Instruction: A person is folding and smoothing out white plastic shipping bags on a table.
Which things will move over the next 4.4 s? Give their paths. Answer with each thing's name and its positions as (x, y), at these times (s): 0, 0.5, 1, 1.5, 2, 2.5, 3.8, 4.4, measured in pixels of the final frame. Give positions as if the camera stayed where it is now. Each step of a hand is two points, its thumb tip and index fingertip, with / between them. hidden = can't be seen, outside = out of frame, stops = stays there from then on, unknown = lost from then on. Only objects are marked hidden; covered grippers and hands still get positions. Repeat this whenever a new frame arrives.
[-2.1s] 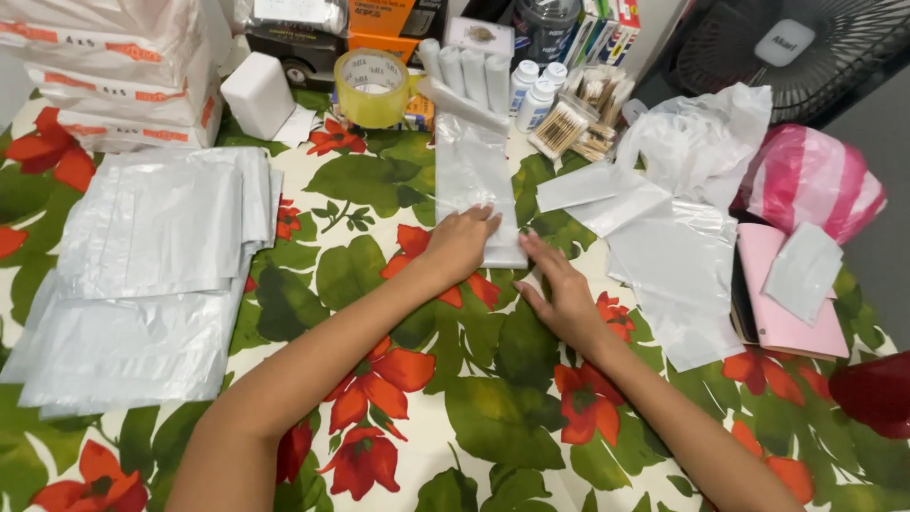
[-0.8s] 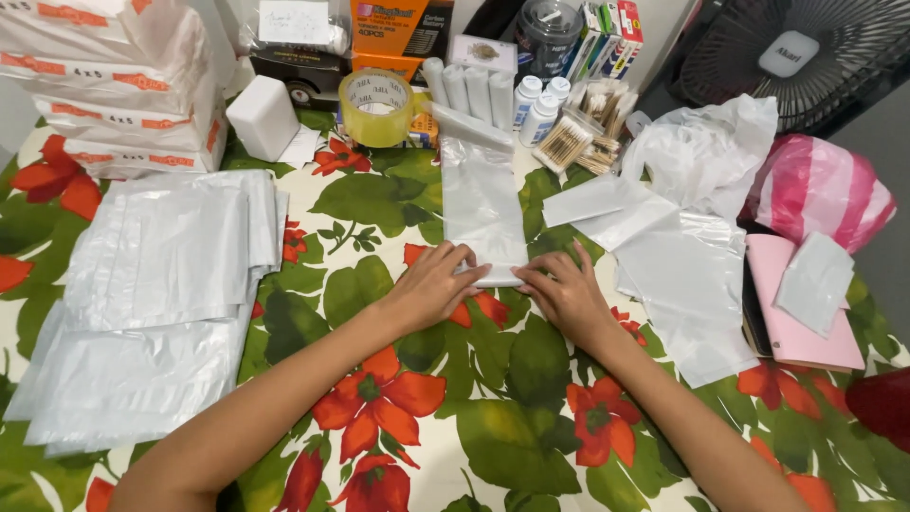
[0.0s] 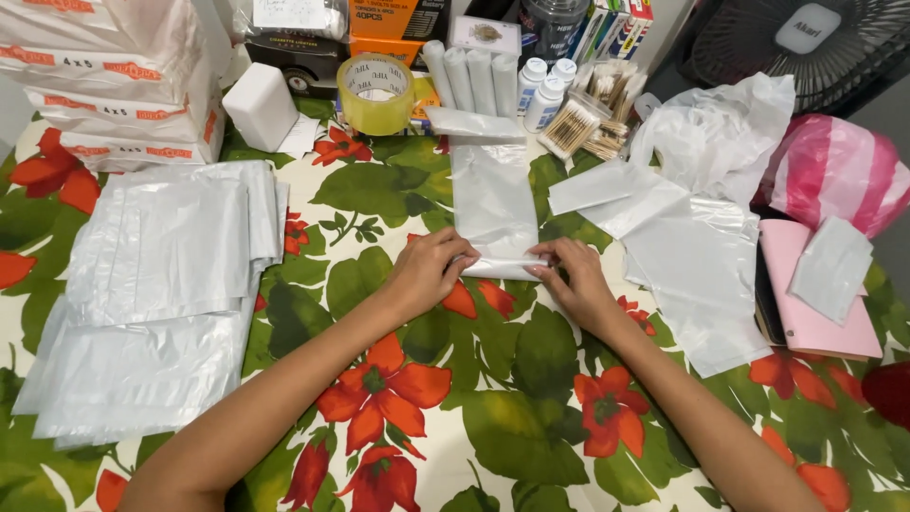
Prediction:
left hand: (472, 261)/(472, 260) (464, 266)/(481, 269) (477, 273)/(482, 261) (477, 267)/(483, 260) (480, 282)/(482, 247) (479, 268)/(493, 254) (475, 265)/(487, 253) (478, 284)/(485, 258)

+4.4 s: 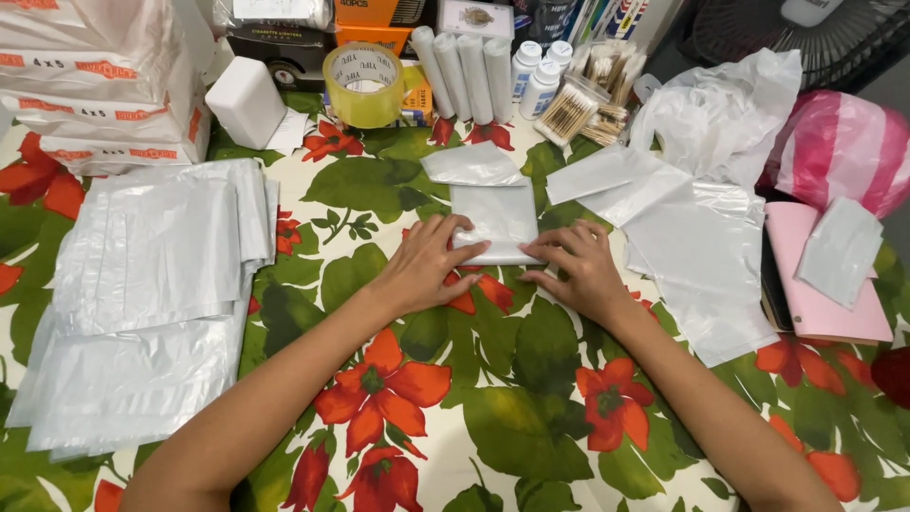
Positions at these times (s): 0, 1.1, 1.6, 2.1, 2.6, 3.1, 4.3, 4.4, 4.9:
white plastic bag strip (shorter, with rolled end): (493, 216) (491, 224) (493, 229) (492, 232) (495, 236) (498, 227) (492, 218) (492, 220) (489, 229)
left hand: (474, 278)/(481, 251) (476, 265)/(481, 252) (466, 255)/(487, 251) (469, 260)/(482, 244) (466, 254)/(485, 253) (477, 271)/(486, 249) (470, 258)/(492, 242) (464, 256)/(490, 246) (476, 285)/(489, 255)
right hand: (520, 271)/(528, 253) (528, 262)/(531, 251) (532, 255)/(536, 241) (525, 261)/(528, 250) (530, 255)/(532, 246) (510, 205)/(532, 212) (531, 255)/(535, 245) stops

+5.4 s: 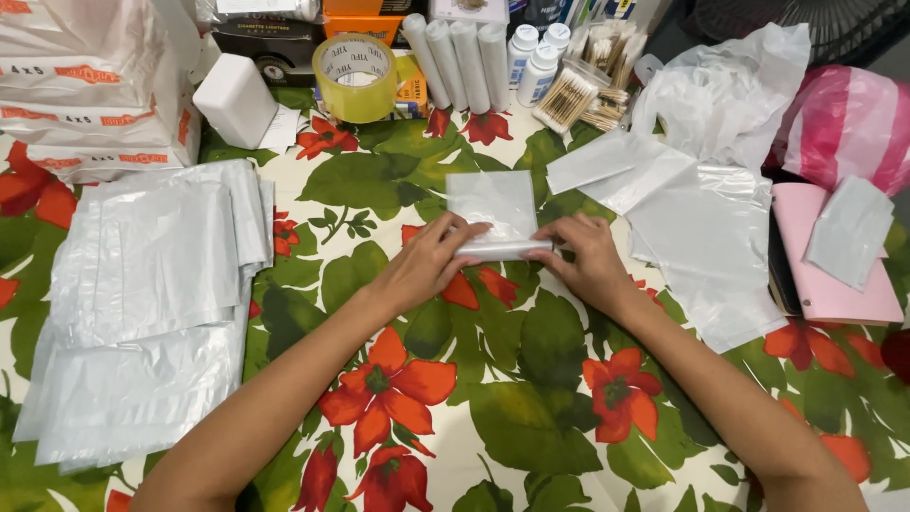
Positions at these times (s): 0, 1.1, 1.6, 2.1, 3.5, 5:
white plastic bag strip (shorter, with rolled end): (495, 225) (498, 229) (502, 233) (501, 235) (500, 239) (491, 256)
right hand: (527, 253)/(538, 239) (530, 249)/(534, 240) (527, 262)/(533, 240) (531, 244)/(535, 236) (525, 252)/(529, 237) (528, 251)/(508, 216)

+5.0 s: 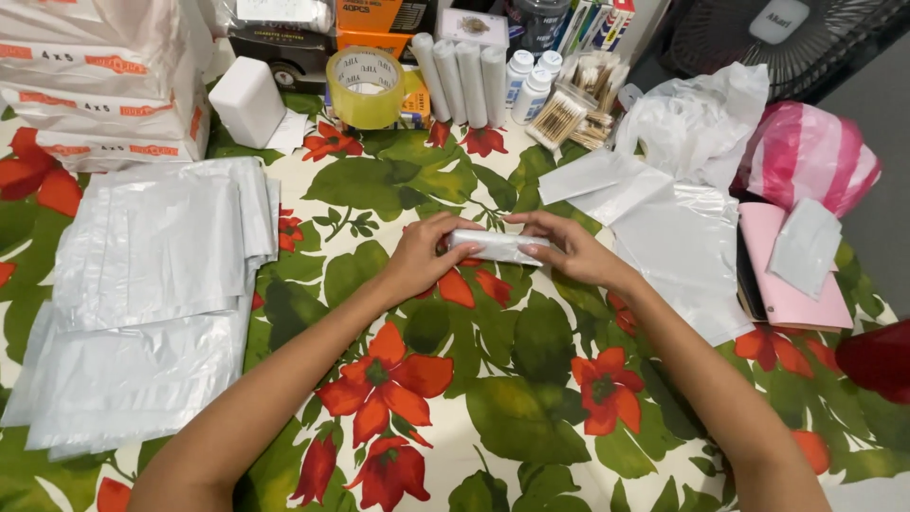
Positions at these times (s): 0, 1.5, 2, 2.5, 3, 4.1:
white plastic bag strip (shorter, with rolled end): (499, 247) (545, 294) (584, 317) (584, 317) (584, 317) (558, 271)
long white plastic bag strip: (661, 235) (675, 247) (622, 204) (514, 158) (491, 174) (484, 186)
left hand: (476, 249)/(480, 229) (481, 291)/(501, 284) (517, 172)/(593, 243) (501, 29)/(500, 30) (507, 260)/(512, 220) (487, 244)/(505, 219)
right hand: (525, 251)/(507, 219) (678, 250)/(702, 242) (626, 171)/(638, 121) (527, 228)/(539, 197) (517, 230)/(532, 180) (560, 283)/(549, 249)

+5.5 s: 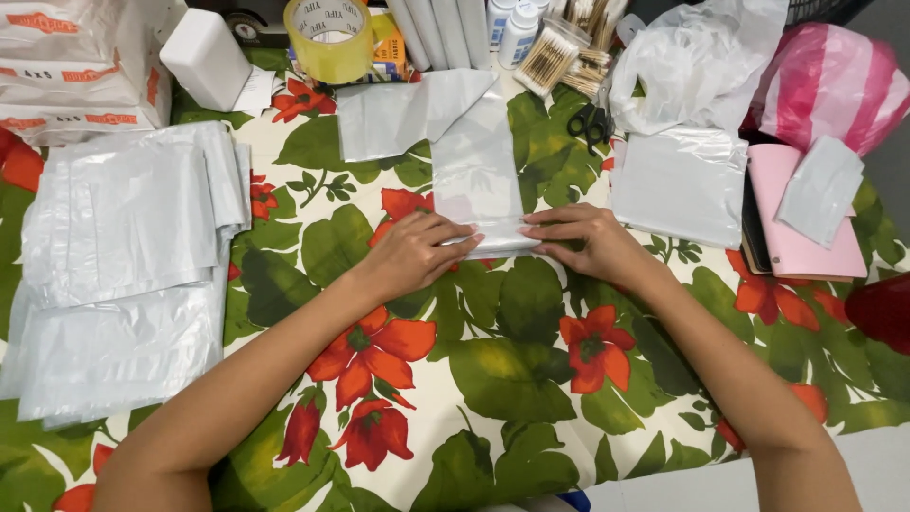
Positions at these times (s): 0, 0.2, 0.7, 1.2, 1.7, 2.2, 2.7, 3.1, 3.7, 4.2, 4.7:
left hand: (462, 255)/(472, 248) (462, 257)/(470, 247) (459, 256)/(469, 244) (466, 263)/(471, 242) (464, 252)/(469, 243) (464, 243)/(472, 234) (460, 225)/(479, 211) (460, 229)/(473, 236) (467, 238)/(465, 227) (464, 227)/(469, 199) (466, 229)/(476, 223)
right hand: (536, 248)/(524, 237) (534, 247)/(522, 237) (529, 263)/(518, 241) (534, 258)/(520, 237) (518, 248)/(517, 233) (521, 238)/(518, 228) (521, 227)/(523, 214) (512, 223)/(510, 215) (510, 235)/(515, 222) (508, 228)/(526, 210) (513, 225)/(528, 203)

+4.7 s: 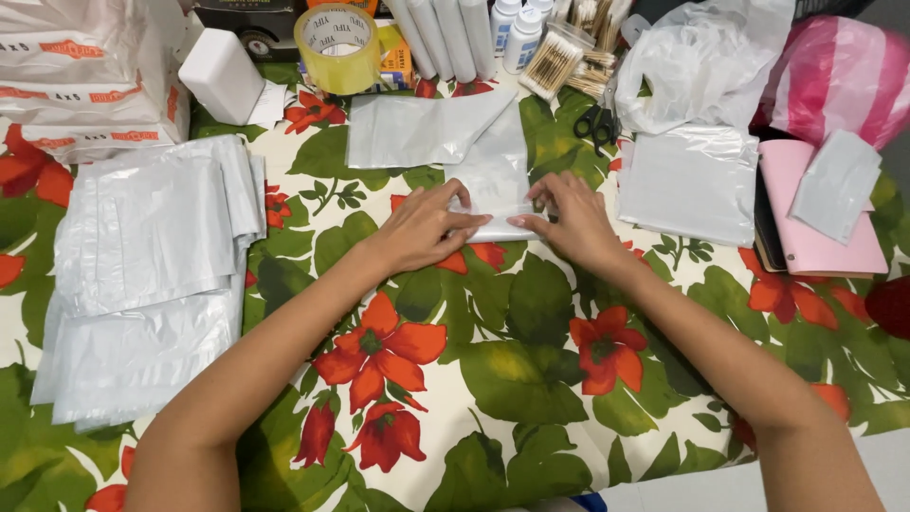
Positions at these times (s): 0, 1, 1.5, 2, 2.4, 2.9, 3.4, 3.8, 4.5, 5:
long white plastic bag strip: (481, 146) (477, 149) (476, 148) (474, 149) (469, 151) (463, 152) (448, 170) (485, 131) (488, 150) (490, 149)
left hand: (472, 230)/(482, 224) (466, 239)/(485, 224) (466, 225)/(479, 209) (473, 241)/(481, 212) (465, 222)/(481, 196) (472, 225)/(479, 206) (486, 255)/(491, 238) (487, 254)/(493, 230) (487, 253)/(490, 239) (478, 233)/(487, 224)
right hand: (518, 225)/(533, 202) (524, 218)/(532, 203) (530, 224)/(533, 210) (519, 221)/(527, 202) (525, 217)/(528, 203) (517, 201)/(521, 185) (427, 156)/(439, 137) (484, 13)/(513, 9) (537, 251)/(538, 238) (534, 236)/(539, 222)

